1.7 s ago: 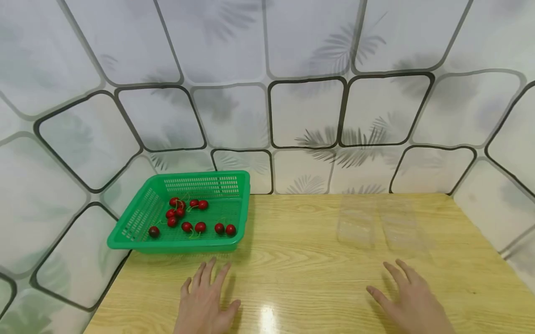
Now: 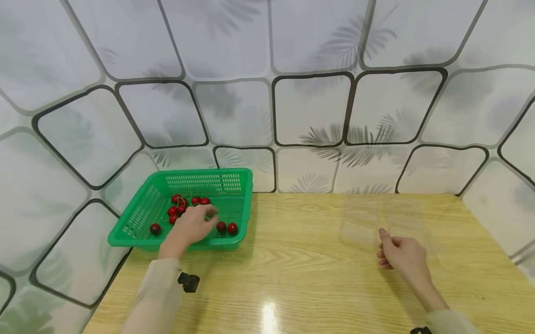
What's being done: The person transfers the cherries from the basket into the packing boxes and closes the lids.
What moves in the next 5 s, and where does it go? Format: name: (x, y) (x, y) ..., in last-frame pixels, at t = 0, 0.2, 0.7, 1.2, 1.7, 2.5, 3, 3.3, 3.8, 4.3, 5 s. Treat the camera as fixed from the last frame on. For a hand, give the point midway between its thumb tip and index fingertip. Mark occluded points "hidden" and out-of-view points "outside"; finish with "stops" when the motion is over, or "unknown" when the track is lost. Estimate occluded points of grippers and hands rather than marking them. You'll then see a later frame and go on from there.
clear plastic clamshell box: (361, 223) (360, 223) (357, 232) (348, 243) (341, 248) (339, 250) (339, 249) (338, 250) (332, 251) stops
pair of red cherries: (227, 228) (227, 228) (227, 228) (227, 228) (226, 235) (226, 213) (226, 211) (231, 212) (273, 230) (310, 253) (332, 267)
left hand: (219, 215) (222, 216) (224, 220) (225, 219) (227, 225) (218, 211) (213, 213) (218, 217) (261, 234) (300, 255) (320, 265)
right hand: (378, 239) (375, 242) (369, 255) (360, 263) (355, 273) (352, 281) (353, 274) (353, 276) (350, 274) (347, 275) (344, 287)

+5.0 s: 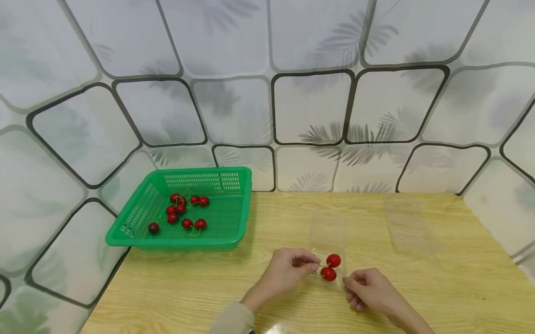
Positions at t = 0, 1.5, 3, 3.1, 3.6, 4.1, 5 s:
pair of red cherries: (194, 225) (194, 225) (194, 225) (194, 225) (196, 223) (198, 228) (202, 216)
left hand: (319, 265) (320, 272) (198, 229) (198, 231) (199, 230) (201, 222) (198, 207)

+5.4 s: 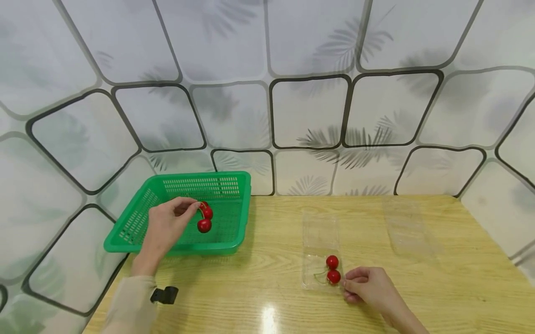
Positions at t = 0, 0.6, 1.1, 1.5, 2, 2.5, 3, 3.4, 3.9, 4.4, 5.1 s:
pair of red cherries: (206, 220) (233, 224) (260, 235) (272, 245) (301, 262) (312, 268) (310, 271) (312, 272) stops
left hand: (199, 204) (224, 210) (249, 226) (262, 236) (289, 251) (302, 258) (300, 262) (301, 259) (306, 259) (308, 261) (275, 236)

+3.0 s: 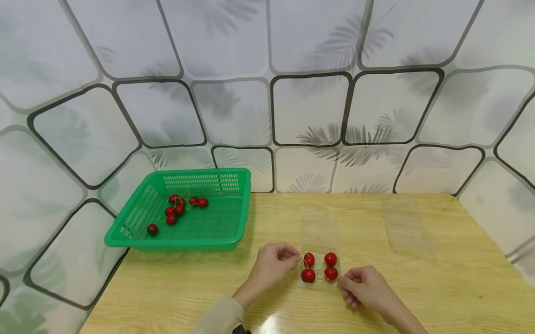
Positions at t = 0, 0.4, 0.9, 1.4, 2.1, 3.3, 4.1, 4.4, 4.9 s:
pair of red cherries: (161, 225) (161, 225) (161, 225) (161, 225) (161, 225) (161, 225) (161, 225) (170, 220) (176, 222)
left hand: (299, 258) (300, 256) (305, 256) (307, 257) (274, 232) (180, 217) (166, 223) (168, 228) (172, 233)

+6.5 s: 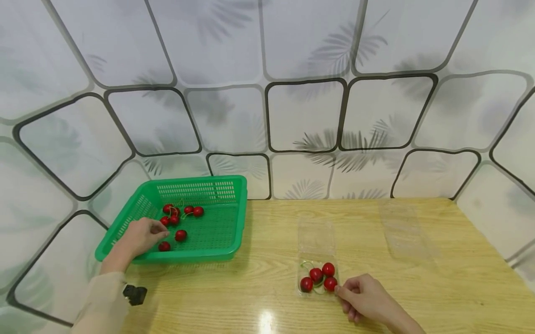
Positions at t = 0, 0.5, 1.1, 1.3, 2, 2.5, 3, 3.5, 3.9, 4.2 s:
pair of red cherries: (173, 241) (175, 239) (175, 234) (177, 234) (184, 229) (197, 224) (200, 227) (204, 224) (215, 225) (221, 225)
left hand: (169, 234) (167, 235) (166, 232) (168, 230) (177, 227) (185, 224) (189, 226) (192, 225) (202, 227) (209, 229)

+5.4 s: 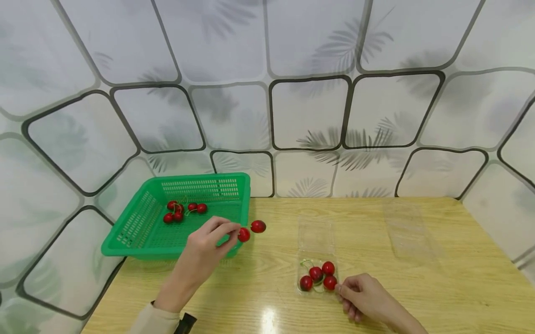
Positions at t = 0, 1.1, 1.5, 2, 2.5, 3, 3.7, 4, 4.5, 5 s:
pair of red cherries: (251, 230) (282, 253) (295, 259) (307, 262) (310, 264) (316, 263) (317, 263) (316, 264) stops
left hand: (240, 234) (273, 254) (286, 259) (297, 263) (304, 263) (316, 265) (323, 284) (315, 275) (301, 291) (302, 295)
right hand: (336, 294) (337, 295) (336, 295) (337, 296) (337, 296) (337, 295) (337, 295) (338, 295) (345, 258) (331, 221)

